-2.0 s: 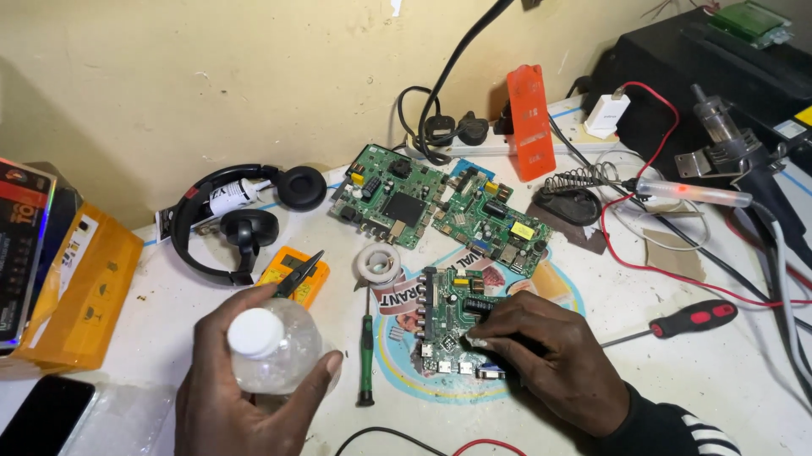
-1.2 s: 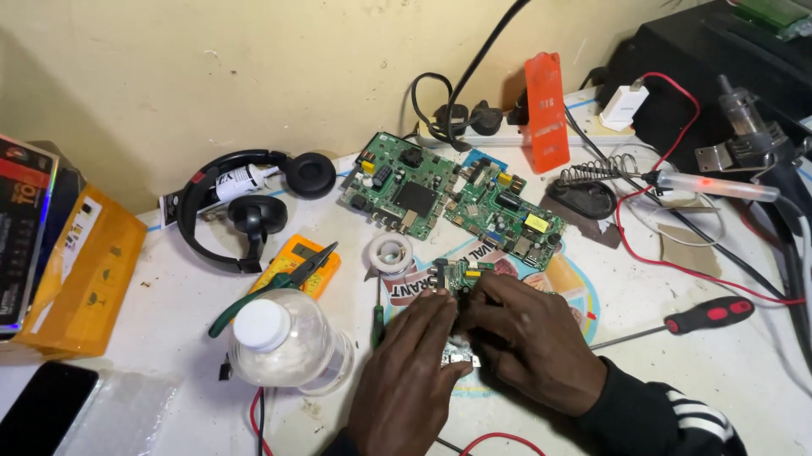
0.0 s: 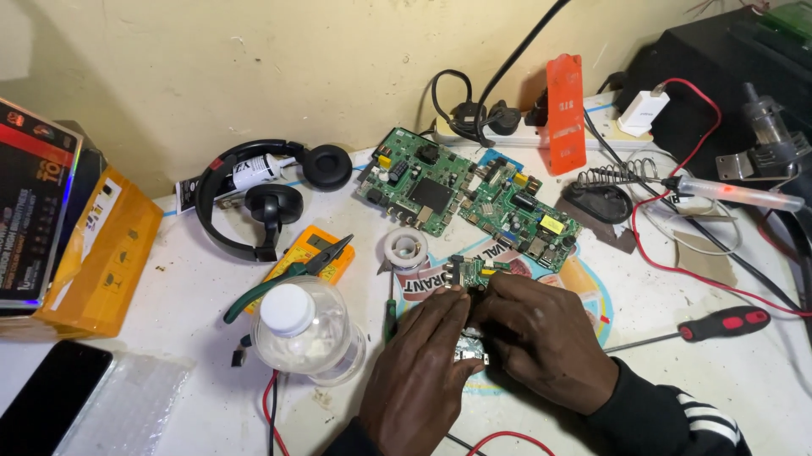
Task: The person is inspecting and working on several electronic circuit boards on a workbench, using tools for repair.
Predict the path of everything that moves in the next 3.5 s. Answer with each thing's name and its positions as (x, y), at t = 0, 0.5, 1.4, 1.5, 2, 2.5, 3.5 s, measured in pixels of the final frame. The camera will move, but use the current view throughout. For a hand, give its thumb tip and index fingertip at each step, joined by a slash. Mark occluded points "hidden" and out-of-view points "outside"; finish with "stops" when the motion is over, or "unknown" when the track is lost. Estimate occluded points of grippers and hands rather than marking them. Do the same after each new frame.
green circuit board with large black capacitor: (475, 308) (485, 308) (495, 297) (495, 291) (499, 299) (486, 298) (487, 294)
green circuit board with yellow transformer: (521, 215) (521, 215) (521, 215) (521, 215) (521, 215) (535, 190) (540, 192)
small white cotton wad: hidden (536, 287) (564, 281) (568, 269) (562, 276) hidden hidden
left hand: (478, 363)/(468, 296) (487, 358)/(466, 298) (524, 374)/(482, 344) (525, 363)/(483, 333) (524, 377)/(481, 345) (521, 376)/(469, 353) (528, 363)/(472, 345)
right hand: (506, 340)/(479, 328) (537, 285)/(511, 269) (576, 274)/(559, 271) (583, 272)/(561, 260) (567, 274)/(559, 269) (541, 238)/(545, 217) (579, 220)/(583, 187)

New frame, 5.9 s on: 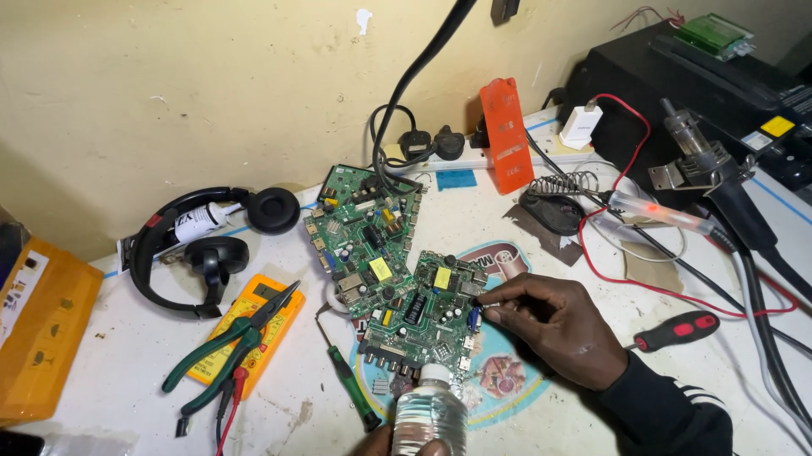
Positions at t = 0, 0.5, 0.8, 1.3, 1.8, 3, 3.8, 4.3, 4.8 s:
clear plastic bottle with white cap: (429, 418) (375, 418) (333, 418) (240, 419) (246, 433) stops
small white cotton wad: (490, 305) (490, 308) (480, 318) (461, 340) hidden hidden hidden hidden hidden
right hand: (488, 314)/(480, 303) (489, 315)/(480, 302) (491, 311)/(481, 300) (470, 339)/(453, 332) (463, 340)/(453, 347) (478, 360)/(451, 353) (481, 370)/(461, 355) (456, 344)/(458, 352) (450, 355)/(459, 357)

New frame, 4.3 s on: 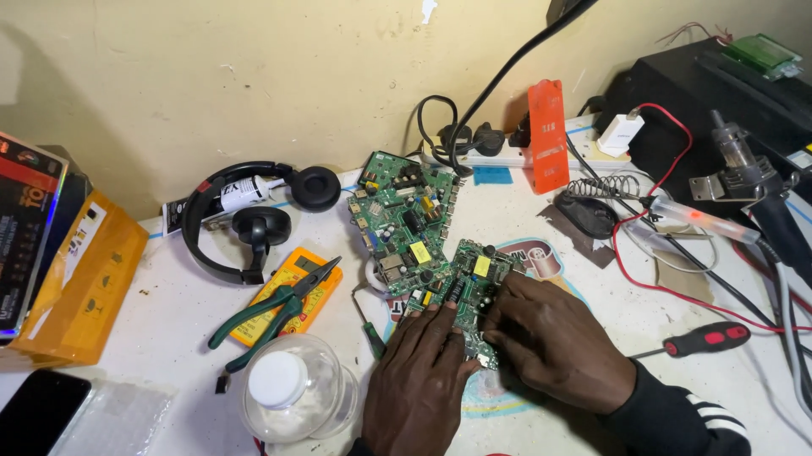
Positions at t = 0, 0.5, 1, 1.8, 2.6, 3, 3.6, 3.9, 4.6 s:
clear plastic bottle with white cap: (297, 389) (297, 389) (297, 389) (305, 384) (459, 427) (441, 419) (404, 401) (276, 389) (286, 394)
small white cotton wad: hidden hidden (529, 298) hidden (533, 285) (533, 286) (519, 311) (512, 323) hidden
left hand: (479, 360)/(463, 336) (477, 359)/(463, 336) (490, 368)/(475, 340) (377, 378)/(252, 367) outside/(466, 423) unknown
right hand: (496, 328)/(497, 335) (488, 337)/(497, 341) (536, 302)/(535, 294) (538, 305)/(543, 305) (543, 293)/(557, 301) (545, 294)/(557, 301) (528, 314)/(530, 306) (521, 322)/(506, 318) (510, 327)/(504, 341)

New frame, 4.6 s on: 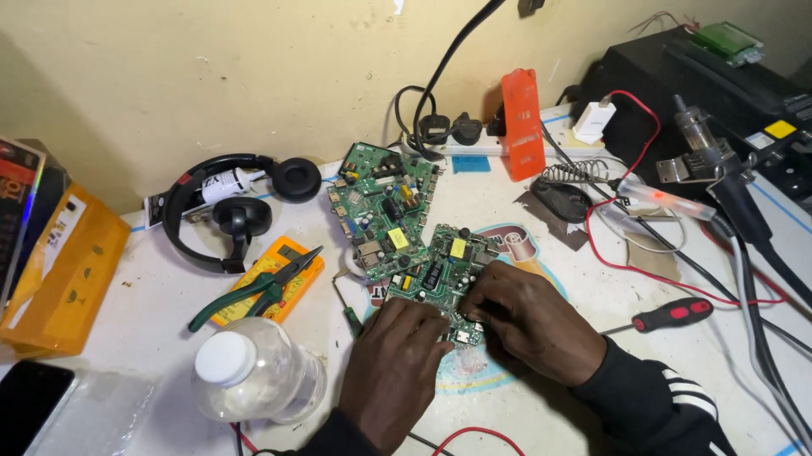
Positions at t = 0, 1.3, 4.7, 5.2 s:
right hand: (478, 307)/(473, 321) (486, 324)/(468, 327) (522, 252)/(530, 266) (517, 258)/(519, 259)

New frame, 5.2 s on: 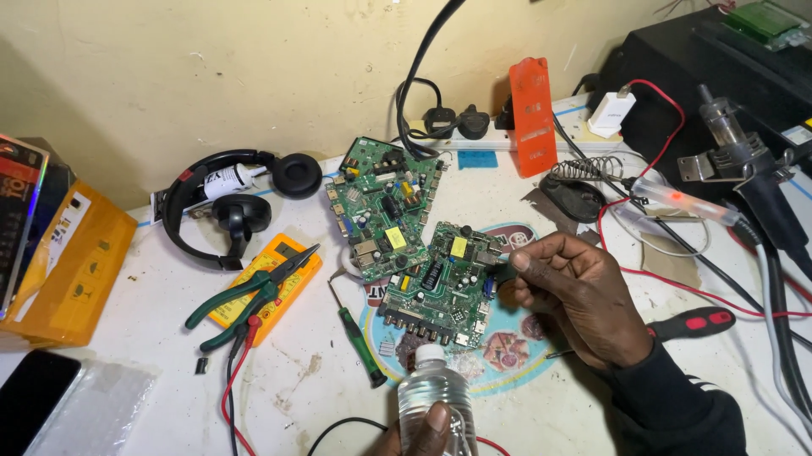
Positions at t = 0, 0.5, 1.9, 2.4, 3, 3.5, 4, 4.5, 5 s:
clear plastic bottle with white cap: hidden (376, 386) (242, 360) stops
right hand: (518, 261)/(521, 261) (500, 283)/(492, 260) (479, 324)/(464, 311) (478, 336)/(459, 321) (493, 335)/(470, 315) (479, 340)/(461, 319) (478, 333)/(461, 320) (512, 272)/(512, 269) (500, 280)/(514, 309)

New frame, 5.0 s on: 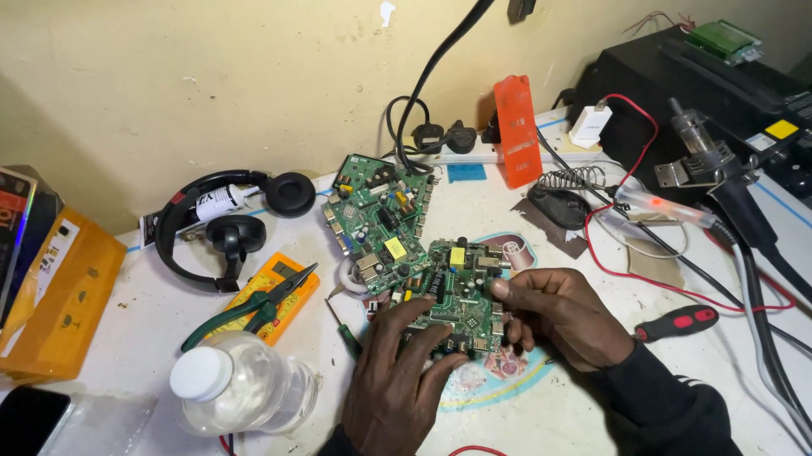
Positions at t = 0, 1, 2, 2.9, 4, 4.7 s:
green circuit board with large black capacitor: (448, 298) (506, 253) (511, 253) (480, 246) (484, 247) (478, 238)
left hand: (462, 354)/(447, 331) (474, 312)/(434, 250) (478, 312)/(442, 244) (454, 298)/(420, 252) (453, 302)/(410, 250) (437, 298)/(391, 248)
right hand: (493, 288)/(508, 315) (579, 277)/(579, 287) (585, 281)/(575, 283) (502, 291)/(517, 303) (515, 301)/(496, 279) (537, 318)/(509, 293)

